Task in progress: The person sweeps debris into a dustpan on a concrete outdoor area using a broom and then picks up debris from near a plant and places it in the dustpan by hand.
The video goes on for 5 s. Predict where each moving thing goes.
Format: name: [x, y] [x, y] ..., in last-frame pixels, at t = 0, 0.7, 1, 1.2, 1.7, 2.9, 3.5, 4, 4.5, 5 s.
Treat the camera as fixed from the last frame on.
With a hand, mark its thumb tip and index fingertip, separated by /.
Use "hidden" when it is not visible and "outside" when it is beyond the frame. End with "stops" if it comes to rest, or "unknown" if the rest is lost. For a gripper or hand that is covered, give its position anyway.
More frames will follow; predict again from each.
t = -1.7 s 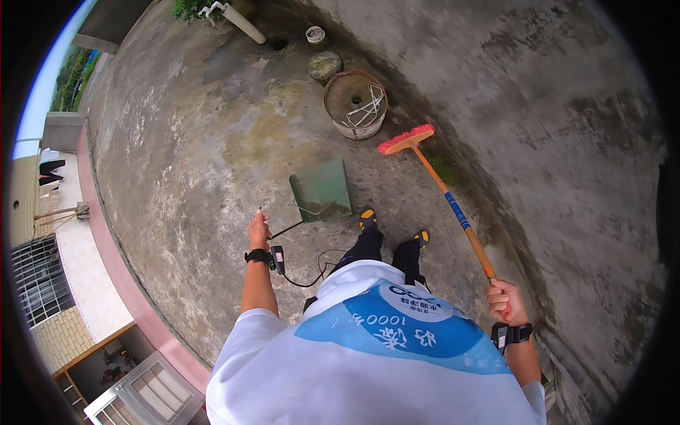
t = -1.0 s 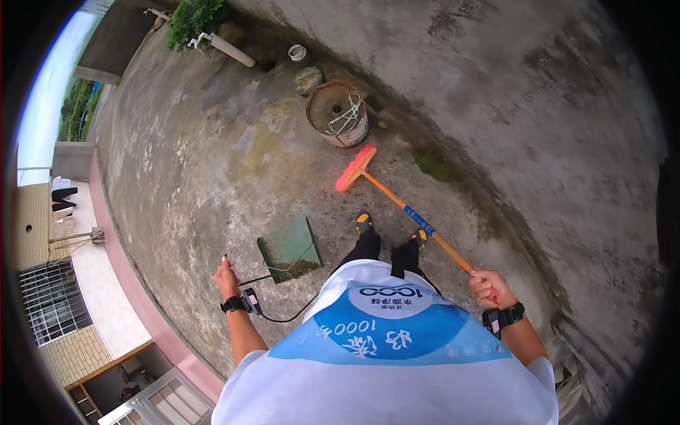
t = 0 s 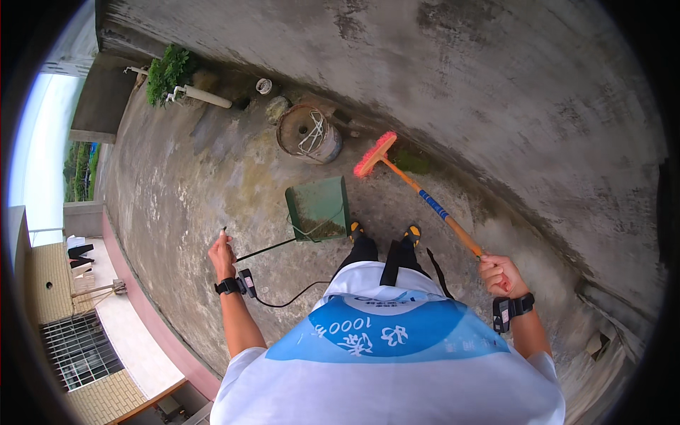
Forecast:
orange broom with pink bristles: [414, 186] [440, 223] [445, 237] [458, 255] [509, 282] [388, 235] [483, 260] [401, 225] [441, 272] [418, 242]
green long-handled dustpan: [318, 210] [338, 205] [356, 192] [371, 185] [392, 179] [384, 177] [389, 178] [389, 175] [388, 174] [393, 178]
left hand: [224, 231]/[232, 240] [300, 183]/[302, 192] [337, 174]/[337, 183] [357, 171]/[354, 177] [379, 161]/[375, 162] [395, 159]/[389, 163] [392, 160]/[387, 163] [389, 157]/[384, 160] stops
right hand: [485, 254]/[492, 260] [471, 329]/[471, 334] [447, 377]/[449, 366] [423, 397]/[435, 379] [455, 360]/[456, 357] [312, 350]/[313, 352] [409, 307]/[408, 310] [318, 328]/[315, 331] [344, 339]/[341, 342] [324, 334]/[322, 336]

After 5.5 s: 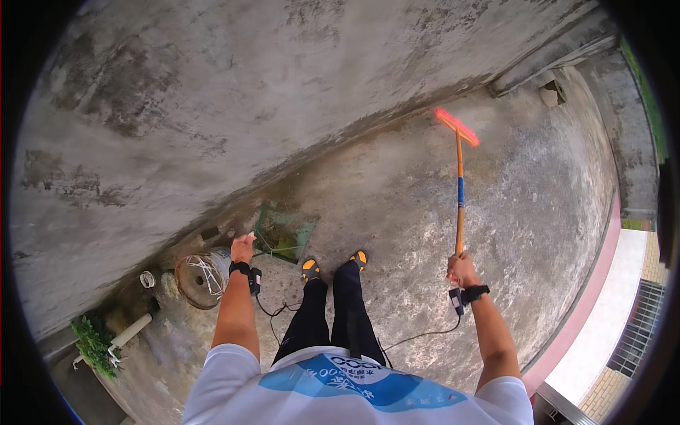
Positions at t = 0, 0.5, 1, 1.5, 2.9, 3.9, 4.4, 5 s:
orange broom with pink bristles: [460, 173] [373, 233] [389, 212] [322, 250] [307, 274] [331, 264] [291, 299] [332, 269]
green long-handled dustpan: [285, 232] [283, 232] [276, 238] [272, 240] [261, 258] [259, 271] [245, 325] [268, 352]
left hand: [252, 233]/[251, 237] [253, 230]/[254, 235] [255, 232]/[259, 236] [254, 230]/[255, 232] [240, 244]/[243, 245] [275, 355]/[273, 356] [255, 331]/[260, 333] [244, 361]/[250, 369]
right hand: [451, 261]/[451, 264] [411, 363]/[415, 362] [406, 330]/[408, 330] [390, 367]/[395, 365] [419, 367]/[424, 366] [429, 347]/[433, 348] [407, 360]/[412, 358] [453, 294]/[446, 282]

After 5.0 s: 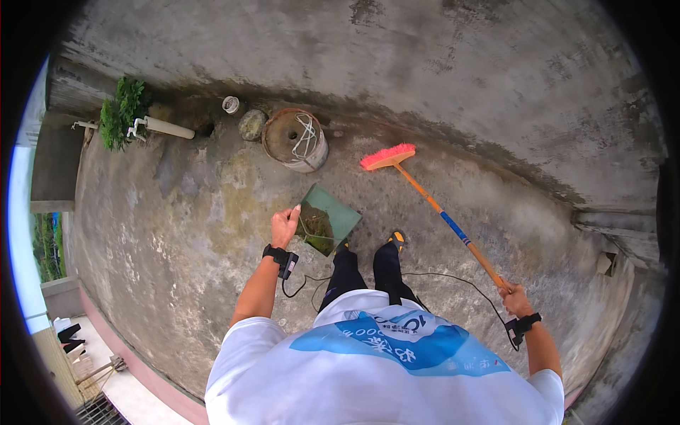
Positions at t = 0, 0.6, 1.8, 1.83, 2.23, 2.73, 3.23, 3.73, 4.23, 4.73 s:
orange broom with pink bristles: [435, 205] [434, 210] [436, 203] [440, 206] [445, 200] [458, 222] [445, 222] [441, 192] [437, 213] [424, 231]
green long-handled dustpan: [327, 220] [358, 199] [359, 207] [359, 206] [366, 201] [384, 198] [395, 194] [390, 195] [388, 195] [386, 201]
left hand: [299, 207]/[290, 221] [331, 197]/[321, 207] [324, 196]/[315, 205] [322, 195]/[313, 205] [343, 189]/[332, 198] [362, 183]/[353, 191] [392, 184]/[388, 187] stops
right hand: [500, 289]/[499, 278] [485, 304]/[485, 293] [488, 290]/[487, 283] [490, 297]/[489, 290] [493, 297]/[494, 288] [499, 331]/[497, 323] [471, 335]/[469, 325] [479, 302]/[478, 290] [498, 333]/[494, 321] [488, 341]/[483, 333]

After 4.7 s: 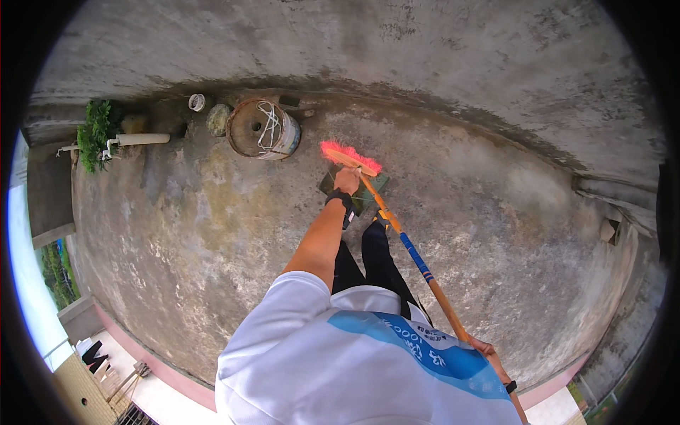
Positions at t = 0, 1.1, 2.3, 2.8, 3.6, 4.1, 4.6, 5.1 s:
orange broom with pink bristles: [395, 224] [391, 225] [424, 231] [413, 270] [287, 263] [165, 249] [140, 177] [131, 139]
green long-handled dustpan: [359, 187] [352, 193] [337, 208] [328, 218] [248, 301] [236, 323] [203, 300] [153, 262]
left hand: [360, 170]/[358, 172] [356, 183]/[353, 185] [295, 273]/[291, 270] [308, 252]/[303, 250] [230, 327]/[238, 335] [214, 343]/[226, 349] [189, 333]/[199, 339] [143, 306]/[150, 309]
right hand: [465, 345]/[462, 334] [455, 356]/[463, 333] [451, 370]/[461, 344] [437, 368]/[444, 349] [406, 319]/[396, 289] [229, 272]/[229, 270] [180, 181]/[172, 169] [157, 144]/[156, 136]

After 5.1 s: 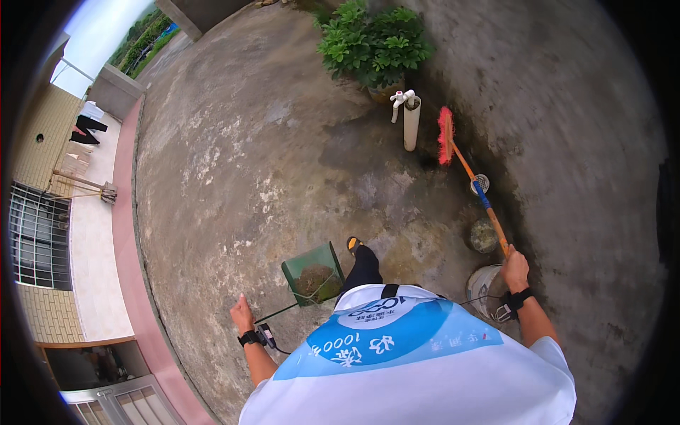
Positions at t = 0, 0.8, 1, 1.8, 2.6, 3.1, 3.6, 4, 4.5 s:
orange broom with pink bristles: [471, 174] [435, 97] [445, 106] [417, 77] [394, 49] [372, 40] [348, 52] [367, 75] [371, 72]
green long-handled dustpan: [313, 274] [297, 161] [304, 142] [302, 101] [284, 93] [284, 67] [293, 58] [302, 57] [308, 57]
left hand: [242, 294]/[249, 307] [234, 153]/[232, 168] [238, 129]/[236, 145] [270, 90]/[264, 100] [248, 73]/[242, 83] [259, 54]/[253, 62] [273, 44]/[266, 50] [285, 35]/[277, 40] [290, 35]/[282, 41]
right hand: [507, 260]/[511, 249] [476, 188]/[479, 182] [483, 192]/[487, 184] [463, 119]/[467, 110] [429, 52]/[435, 53] [367, 45]/[375, 48] [303, 77]/[315, 77] [318, 111]/[326, 110] [314, 109]/[327, 108]

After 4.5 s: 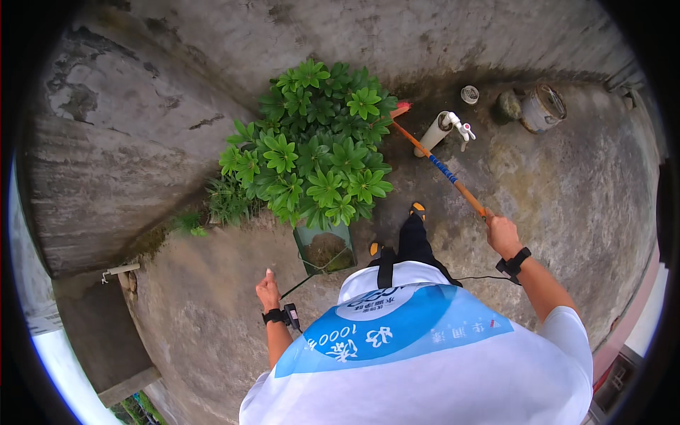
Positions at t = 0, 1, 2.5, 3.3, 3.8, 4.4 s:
orange broom with pink bristles: [427, 153] [437, 191] [483, 261] [473, 272] [500, 240] [415, 252]
green long-handled dustpan: [324, 246] [340, 255] [387, 254] [383, 263] [366, 251] [354, 242]
left hand: [268, 270]/[275, 285] [281, 276]/[286, 289] [336, 265]/[329, 277] [331, 268]/[323, 279] [335, 249]/[332, 257] [347, 233]/[342, 239]
right hand: [492, 233]/[489, 217] [500, 263]/[499, 251] [486, 362]/[488, 361] [478, 371]/[479, 373] [483, 335]/[485, 337] [414, 371]/[415, 370]

